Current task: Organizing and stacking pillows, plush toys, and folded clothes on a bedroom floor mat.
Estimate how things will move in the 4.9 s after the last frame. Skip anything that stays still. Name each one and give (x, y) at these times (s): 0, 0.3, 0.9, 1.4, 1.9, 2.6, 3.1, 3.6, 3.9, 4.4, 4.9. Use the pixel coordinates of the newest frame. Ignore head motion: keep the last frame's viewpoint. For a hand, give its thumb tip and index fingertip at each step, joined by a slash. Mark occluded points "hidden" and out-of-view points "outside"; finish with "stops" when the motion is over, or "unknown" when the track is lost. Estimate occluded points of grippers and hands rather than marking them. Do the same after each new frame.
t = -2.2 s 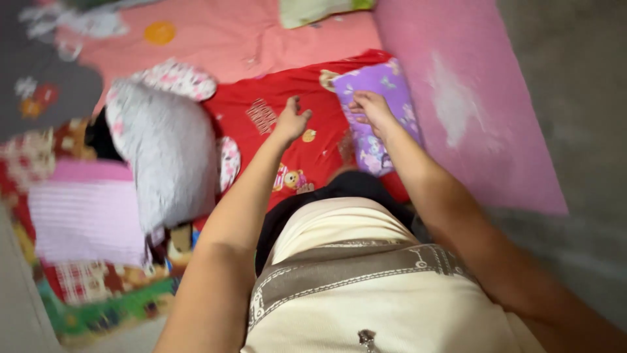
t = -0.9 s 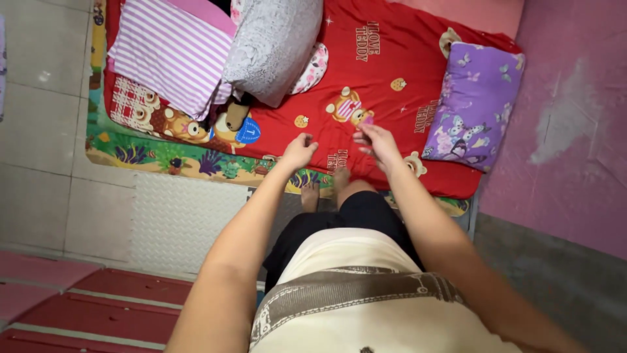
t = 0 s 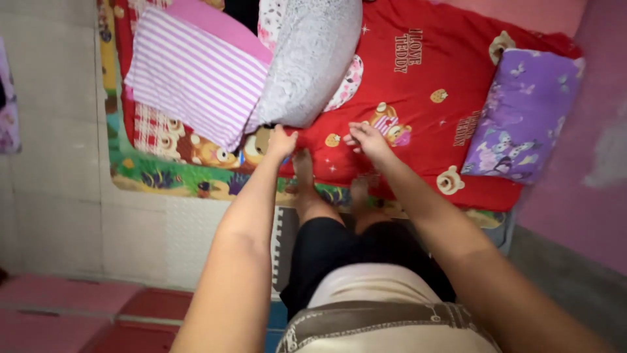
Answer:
grey pillow: (312, 57) (323, 51) (343, 54) (402, 124) (545, 143) (547, 116) stops
left hand: (297, 133)/(280, 124) (298, 121)/(276, 102) (338, 116)/(315, 104) (503, 129)/(486, 106) outside (527, 195)/(518, 166) (373, 198)/(354, 177) (279, 196)/(264, 181) (265, 173)/(253, 156) (250, 112)/(236, 106) (249, 101)/(241, 100)
right hand: (352, 129)/(347, 128) (340, 105)/(336, 105) (371, 130)/(363, 132) (462, 182)/(434, 190) outside (569, 159)/(564, 151) (397, 174)/(394, 174) (293, 176)/(292, 175) (272, 151)/(279, 138) (256, 105)/(266, 97) (251, 85)/(265, 97)

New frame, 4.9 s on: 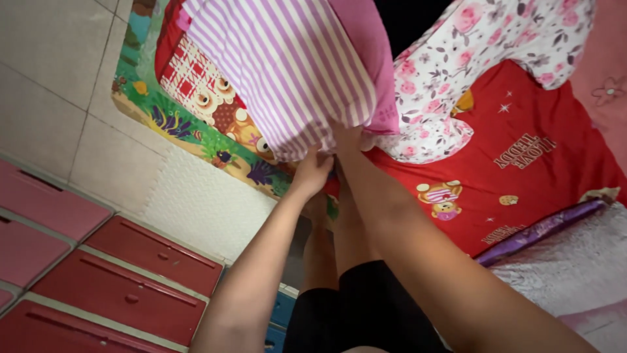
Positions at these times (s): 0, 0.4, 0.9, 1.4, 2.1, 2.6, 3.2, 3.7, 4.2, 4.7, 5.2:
folded purple-and-white striped cloth: (284, 74) (281, 75) (264, 66) (320, 194) (525, 336) (616, 317) (597, 283) stops
floral U-shaped pillow: (456, 54) (456, 54) (456, 54) (456, 54) (456, 54) (456, 54) (456, 54) (456, 54) (456, 54) (456, 54) (466, 43)
left hand: (332, 157)/(321, 140) (319, 167)/(310, 152) (313, 172)/(302, 151) (312, 285)/(260, 259) outside outside outside outside/(443, 339) (379, 322)/(377, 294) (375, 209)/(369, 183) (429, 174)/(419, 156)
right hand: (335, 109)/(339, 119) (339, 95)/(381, 72) (295, 122)/(313, 94) (332, 280)/(335, 256) outside outside outside (460, 351)/(457, 342) (402, 292)/(398, 287) (396, 147)/(401, 135) (404, 72)/(391, 41)

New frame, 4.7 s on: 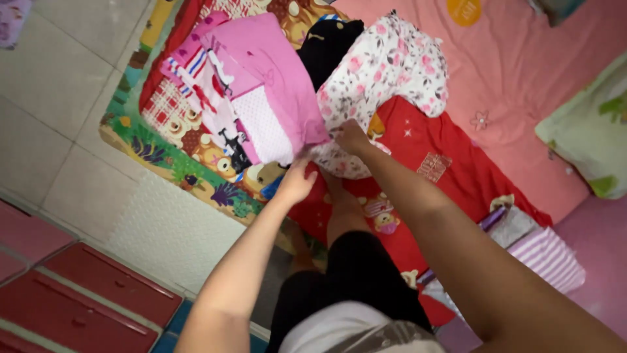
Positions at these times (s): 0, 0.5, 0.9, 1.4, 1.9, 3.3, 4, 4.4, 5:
floral U-shaped pillow: (377, 78) (385, 74) (401, 99) (475, 159) (465, 218) (536, 124) stops
left hand: (315, 173)/(311, 155) (350, 139)/(344, 130) (352, 169)/(344, 151) (413, 251)/(407, 201) (460, 275)/(464, 245) (516, 293)/(516, 270) (350, 301)/(339, 282) (328, 248)/(318, 230) (304, 146)/(297, 136)
right hand: (335, 137)/(339, 129) (341, 90)/(330, 69) (385, 122)/(384, 119) (526, 223)/(527, 208) (599, 279)/(608, 270) (501, 248)/(502, 235) (376, 254)/(375, 240) (345, 187)/(347, 172) (318, 121)/(333, 109)

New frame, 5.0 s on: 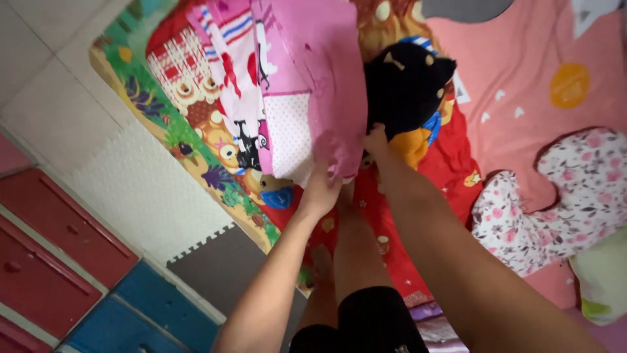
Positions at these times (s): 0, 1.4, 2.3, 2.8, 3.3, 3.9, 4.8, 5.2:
folded pink blanket with dotted patch: (313, 88) (481, 293) outside outside stops
folded Hello Kitty heart blanket: (235, 83) (235, 83) (235, 83) (235, 83) (235, 83) (235, 83) (235, 83) (269, 84)
left hand: (339, 176)/(334, 158) (470, 343)/(474, 329) outside outside outside outside (290, 222)/(279, 196) (285, 190)/(276, 170)
right hand: (355, 130)/(376, 121) outside outside outside outside outside/(411, 350) (311, 185)/(330, 157) (300, 141)/(338, 119)

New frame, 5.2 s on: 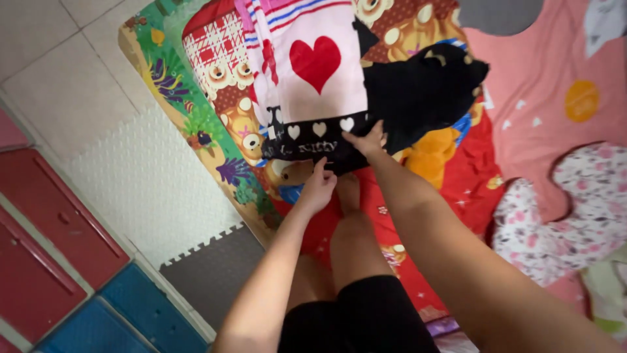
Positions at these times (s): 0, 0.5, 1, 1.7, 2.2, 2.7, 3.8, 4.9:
folded Hello Kitty heart blanket: (312, 76) (309, 82) (388, 252) outside (577, 224) stops
large black plush toy: (416, 96) (416, 96) (416, 96) (416, 96) (416, 96) (416, 96) (389, 114) (612, 344)
left hand: (334, 176)/(323, 156) (299, 208)/(293, 191) (352, 270)/(353, 246) outside outside/(589, 349) (485, 309)/(480, 282) (444, 168)/(453, 142) (540, 337)/(519, 303)
right hand: (342, 133)/(380, 115) (326, 131)/(330, 119) outside outside (577, 339)/(577, 324) (482, 265)/(480, 256) (449, 95)/(472, 64) outside

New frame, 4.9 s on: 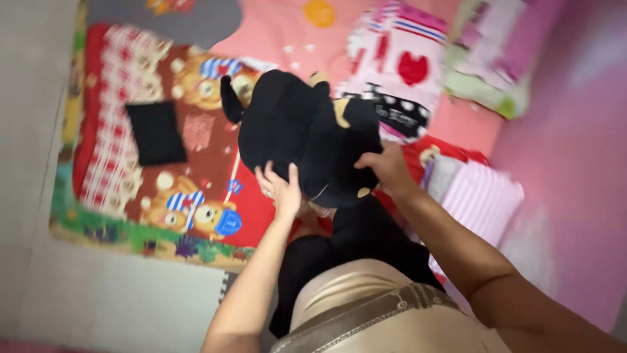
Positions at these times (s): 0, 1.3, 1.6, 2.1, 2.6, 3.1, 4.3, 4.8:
large black plush toy: (309, 137) (511, 31) (511, 31) (511, 31) (511, 31) hidden hidden hidden
small orange teddy bear: (267, 125) (267, 125) (267, 125) (267, 125) (267, 125) (267, 125) (212, 115) (209, 115)
small black square cushion: (157, 133) (157, 133) (157, 133) (157, 133) (157, 133) (157, 133) (157, 133) (148, 123)
left hand: (294, 166)/(266, 160) (567, 62)/(553, 45) (468, 86)/(454, 74) (331, 196)/(324, 186) (288, 207)/(277, 192) (285, 161)/(279, 152) (198, 135)/(186, 154) (165, 135)/(161, 137)
right hand: (359, 161)/(353, 144) (560, 76)/(559, 69) (472, 80)/(468, 74) (363, 159)/(357, 158) (297, 182)/(294, 178) (286, 155)/(283, 150) (222, 124)/(207, 106) (228, 132)/(216, 114)

